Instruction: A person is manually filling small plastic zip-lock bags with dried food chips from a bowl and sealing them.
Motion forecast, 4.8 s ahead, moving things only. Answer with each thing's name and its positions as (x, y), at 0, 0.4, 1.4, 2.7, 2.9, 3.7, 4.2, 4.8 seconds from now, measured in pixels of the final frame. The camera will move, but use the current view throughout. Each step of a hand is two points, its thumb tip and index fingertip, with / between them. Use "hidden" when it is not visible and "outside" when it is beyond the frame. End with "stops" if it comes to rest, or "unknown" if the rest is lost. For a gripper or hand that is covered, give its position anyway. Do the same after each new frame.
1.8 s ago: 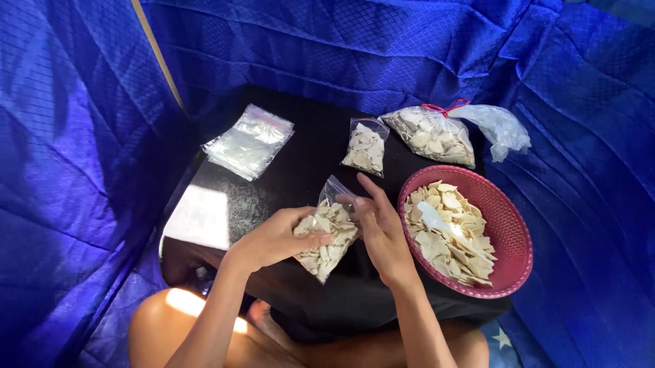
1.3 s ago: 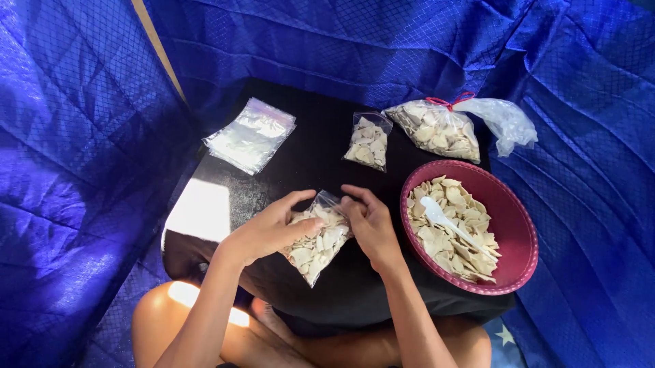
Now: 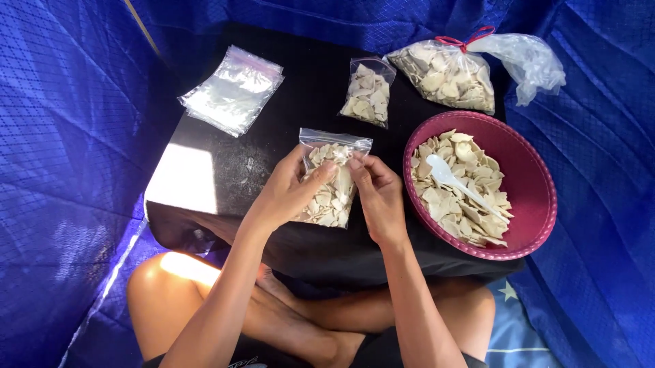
small zip-lock bag of chips: (331, 179) (332, 176) (325, 167) (364, 164) (381, 173) (390, 180) stops
white plastic spoon: (452, 181) (452, 181) (452, 181) (452, 181) (458, 186) (459, 189) (470, 157) (497, 164)
left hand: (332, 167)/(333, 158) (328, 157)/(334, 162) (309, 137)/(291, 105) (370, 175)/(363, 135) (388, 180)/(382, 138) (399, 192)/(396, 146) (399, 203)/(397, 151) (399, 195)/(395, 148)
right hand: (352, 161)/(345, 158) (355, 164)/(349, 152) (329, 186)/(329, 170) (485, 184)/(478, 166) (473, 202)/(484, 189) (491, 198)/(478, 189) (503, 165)/(487, 153) (521, 176)/(540, 171)

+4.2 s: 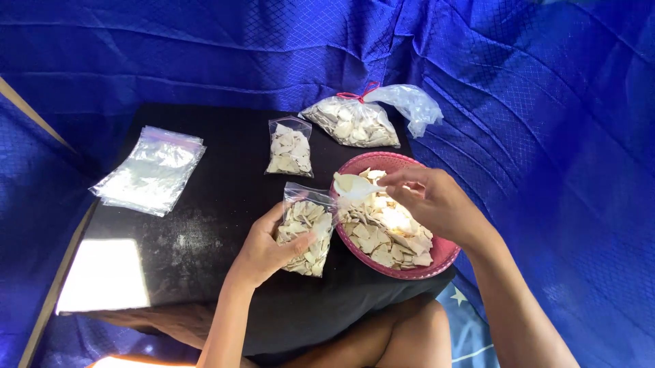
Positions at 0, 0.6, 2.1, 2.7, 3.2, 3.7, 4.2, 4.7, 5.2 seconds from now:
white plastic spoon: (370, 190) (395, 191) (346, 170) (374, 203) (364, 183) (354, 187) (383, 197) (374, 198) (347, 186)
right hand: (389, 194)/(377, 186) (410, 199)/(423, 192) (362, 175)/(356, 166) (391, 208)/(386, 206) (387, 193)/(380, 184) (378, 189)/(374, 183) (400, 201)/(399, 195) (392, 201)/(388, 199) (366, 192)/(360, 182)

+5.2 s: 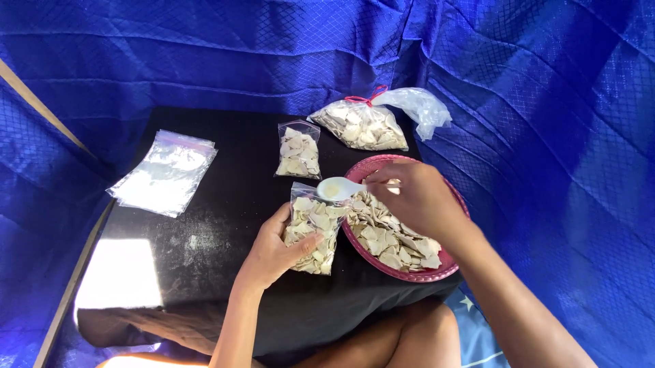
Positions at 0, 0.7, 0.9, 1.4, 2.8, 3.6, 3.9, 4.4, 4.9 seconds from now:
white plastic spoon: (354, 188) (391, 201) (386, 201) (372, 185) (385, 201) (378, 204) (383, 201) (336, 196) (398, 202)
left hand: (321, 241)/(314, 207) (322, 242)/(314, 206) (323, 243)/(314, 206) (322, 242)/(315, 206) (310, 225)/(313, 201) (313, 228)/(313, 199) (313, 231)/(311, 200) (314, 237)/(310, 204) (310, 232)/(310, 216)
right hand: (373, 193)/(367, 183) (410, 202)/(410, 197) (401, 204)/(405, 202) (393, 191)/(389, 183) (399, 196)/(407, 193) (393, 204)/(394, 201) (400, 204)/(412, 205) (355, 200)/(353, 194) (417, 211)/(415, 208)

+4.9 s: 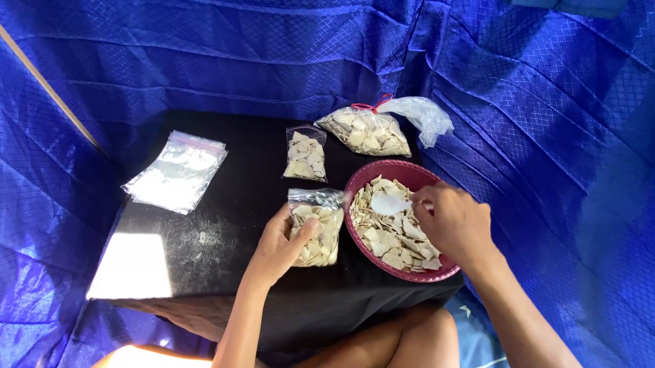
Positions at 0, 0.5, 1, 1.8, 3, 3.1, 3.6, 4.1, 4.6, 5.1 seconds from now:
small zip-lock bag of chips: (316, 229) (276, 232) (272, 228) (268, 221) (266, 228) (265, 227) (261, 226) (265, 228) (263, 237) (263, 242)
white plastic spoon: (402, 204) (379, 210) stops
left hand: (319, 225)/(320, 210) (274, 224)/(276, 222) (271, 202)/(266, 180) (265, 212)/(264, 232) (260, 219)/(263, 216) (256, 215)/(262, 215) (259, 197)/(243, 167) (258, 198)/(233, 215) (291, 195)/(267, 203) (287, 192)/(270, 206)
right hand: (419, 210)/(418, 207) (320, 236)/(323, 203) (265, 242)/(268, 246) (271, 219)/(265, 210) (289, 211)/(268, 212) (289, 215)/(270, 212) (260, 236)/(263, 220) (260, 234)/(262, 226) (258, 237)/(261, 234) (255, 234)/(261, 237)

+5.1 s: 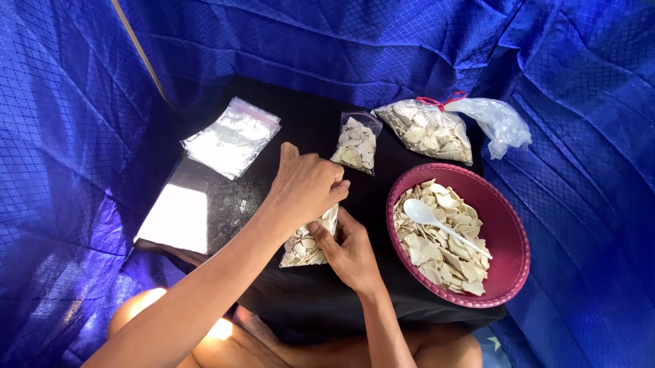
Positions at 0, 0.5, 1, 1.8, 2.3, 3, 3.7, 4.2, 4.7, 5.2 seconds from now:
small zip-lock bag of chips: (310, 233) (318, 218) (319, 204) (318, 199) (323, 199) (330, 194) (320, 195) (332, 191) (331, 182) (337, 185)
left hand: (342, 185)/(322, 197) (341, 169)/(332, 149) (313, 192)/(321, 198) (322, 185)/(327, 178) (328, 190)/(327, 172) (335, 197)/(333, 181) (331, 202)/(330, 182) (341, 200)/(342, 182) (340, 190)/(340, 174) (349, 196)/(344, 177)
right hand: (305, 225)/(309, 228) (318, 219)/(316, 216) (323, 208)/(339, 180) (344, 179)/(339, 168) (351, 176)/(342, 176) (364, 175)/(357, 166) (340, 177)/(332, 180) (363, 173)/(350, 177) (370, 177)/(353, 168) (372, 172)/(361, 174)

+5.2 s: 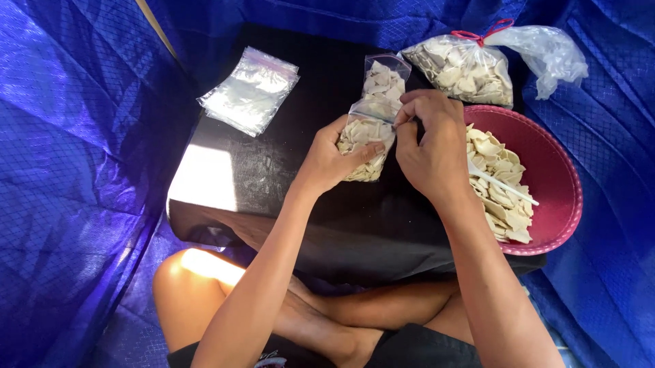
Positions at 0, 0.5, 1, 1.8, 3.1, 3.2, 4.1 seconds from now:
small zip-lock bag of chips: (367, 141) (371, 141) (374, 157) stops
left hand: (381, 153)/(375, 132) (383, 149)/(379, 123) (385, 161)/(386, 135) (394, 166)/(387, 138) stops
right hand: (409, 125)/(397, 127) (464, 134)/(451, 110) (504, 189)/(495, 173) (501, 195)/(484, 185) (504, 189)/(482, 189) (511, 187)/(488, 184) (501, 193)/(490, 188)

